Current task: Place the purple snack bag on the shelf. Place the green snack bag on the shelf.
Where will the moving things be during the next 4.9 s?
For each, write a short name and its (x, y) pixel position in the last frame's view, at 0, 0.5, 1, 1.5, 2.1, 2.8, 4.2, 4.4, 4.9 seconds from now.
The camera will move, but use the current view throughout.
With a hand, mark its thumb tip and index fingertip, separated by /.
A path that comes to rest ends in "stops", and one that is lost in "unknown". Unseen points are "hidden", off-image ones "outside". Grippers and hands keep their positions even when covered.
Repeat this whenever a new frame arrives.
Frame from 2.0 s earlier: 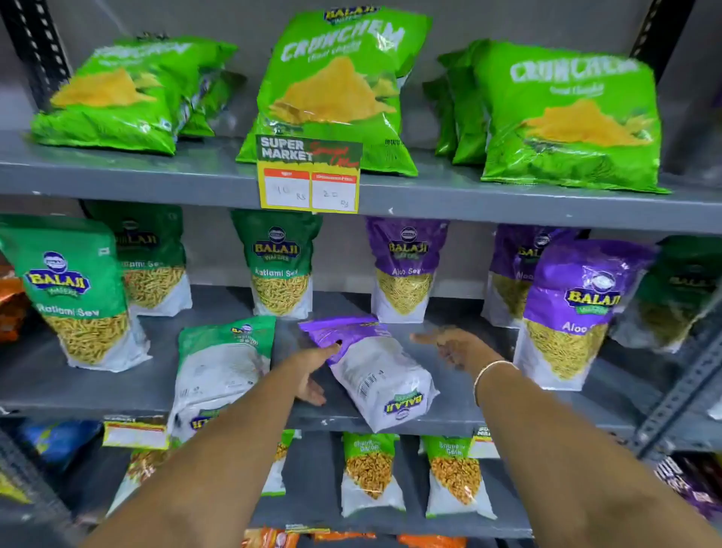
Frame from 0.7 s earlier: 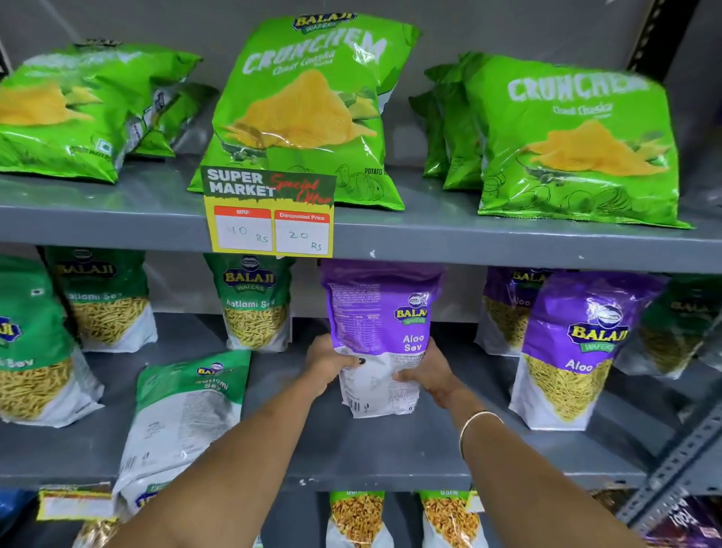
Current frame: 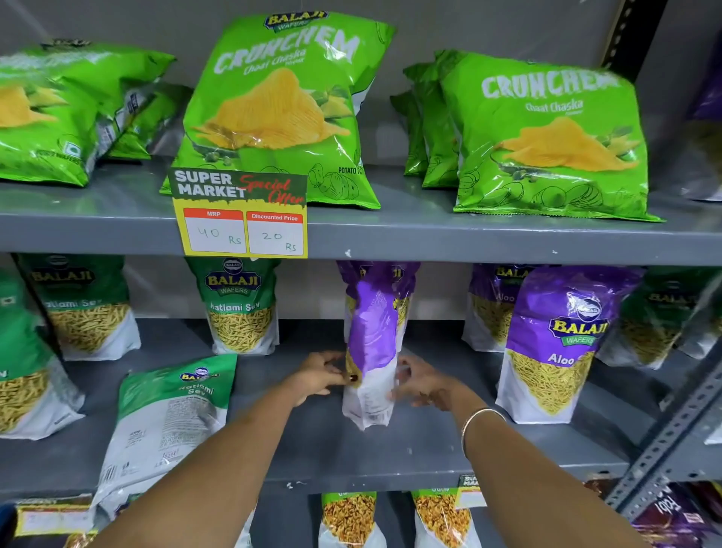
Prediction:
purple Aloo Sev snack bag: (371, 350) (388, 344) (390, 340) (390, 338) (403, 341) stops
green Ratlami Sev snack bag: (165, 433) (165, 433) (165, 433) (165, 433) (165, 433) (154, 442) (189, 346) (195, 352) (203, 347)
left hand: (353, 381)/(348, 356) (365, 381)/(354, 352) (363, 376)/(354, 357) (366, 376)/(353, 357) (317, 369)/(295, 350) (145, 421)/(138, 421) (145, 377)/(166, 360) (166, 382)/(179, 353) (182, 383)/(190, 345)
right hand: (385, 399)/(387, 372) (398, 398)/(397, 357) (408, 387)/(403, 357) (406, 377)/(405, 357) (403, 417)/(420, 420) (188, 412)/(201, 424) (209, 373)/(224, 384) (210, 388)/(226, 372) (205, 404)/(230, 355)

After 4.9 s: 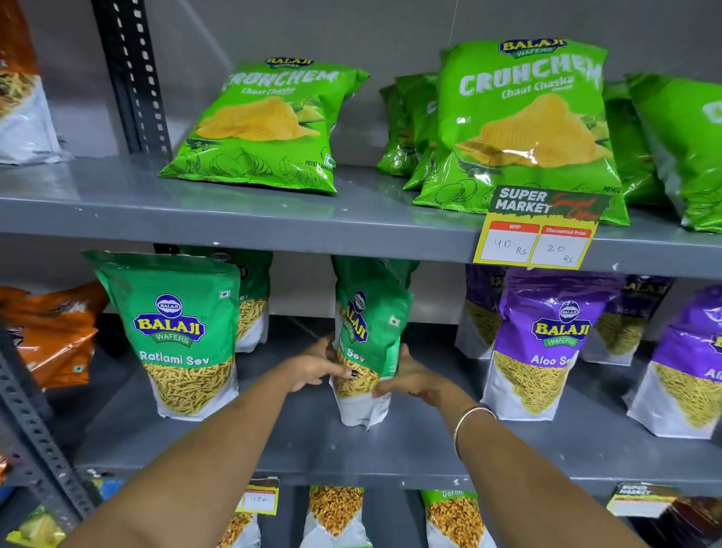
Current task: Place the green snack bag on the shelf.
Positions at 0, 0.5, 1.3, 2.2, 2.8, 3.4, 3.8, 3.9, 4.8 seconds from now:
green Ratlami Sev snack bag: (369, 345) (379, 341) stops
green Ratlami Sev snack bag: (175, 336) (175, 336) (175, 336) (175, 336) (176, 346) (175, 352) (184, 351) (186, 351) (153, 354)
left hand: (350, 378)/(339, 343) (347, 376)/(335, 351) (357, 379)/(339, 356) (153, 398)/(134, 378) (157, 418)/(162, 379) (145, 431)/(158, 384) (151, 429)/(160, 384) (152, 429)/(158, 385) (356, 391)/(335, 362)
right hand: (376, 399)/(378, 353) (404, 377)/(397, 349) (389, 380)/(386, 349) (215, 399)/(238, 360) (181, 418)/(196, 389) (170, 427)/(192, 397) (172, 425)/(194, 394) (173, 426)/(194, 392) (396, 399)/(418, 364)

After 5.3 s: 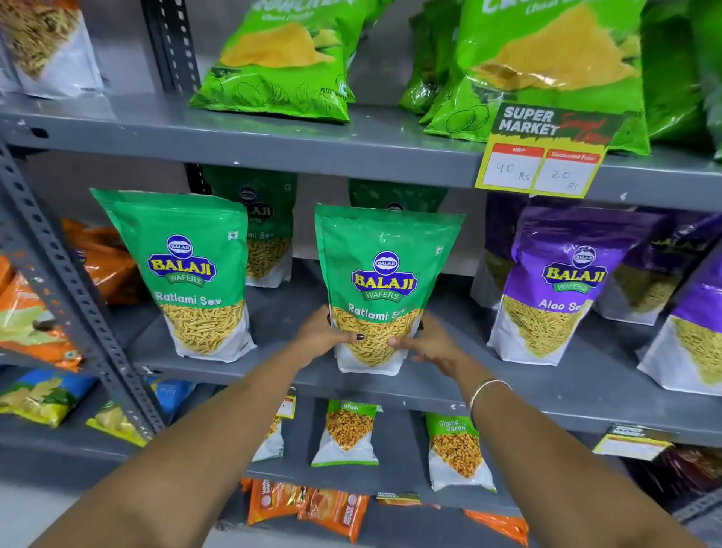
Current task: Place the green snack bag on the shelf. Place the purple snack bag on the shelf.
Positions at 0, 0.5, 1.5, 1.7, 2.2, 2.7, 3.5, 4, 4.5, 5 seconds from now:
purple Aloo Sev snack bag: (558, 287) (558, 287) (558, 287) (558, 287) (542, 289) (557, 309) (577, 313) stops
purple Aloo Sev snack bag: (690, 328) (690, 328) (690, 328) (690, 328) (690, 328) (690, 328) (690, 328) (690, 328) (704, 316) outside
left hand: (360, 338)/(345, 315) (360, 340)/(345, 318) (395, 342)/(378, 303) (485, 349)/(475, 316) (547, 337)/(502, 325) (539, 359)/(503, 339) (533, 368)/(499, 344) (689, 375)/(639, 340) (701, 367)/(669, 346) outside/(680, 363)
right hand: (388, 342)/(399, 320) (392, 345)/(405, 321) (464, 359)/(484, 359) (540, 368)/(555, 366) (561, 347)/(556, 323) (568, 364)/(568, 343) (609, 371)/(620, 354) outside outside outside

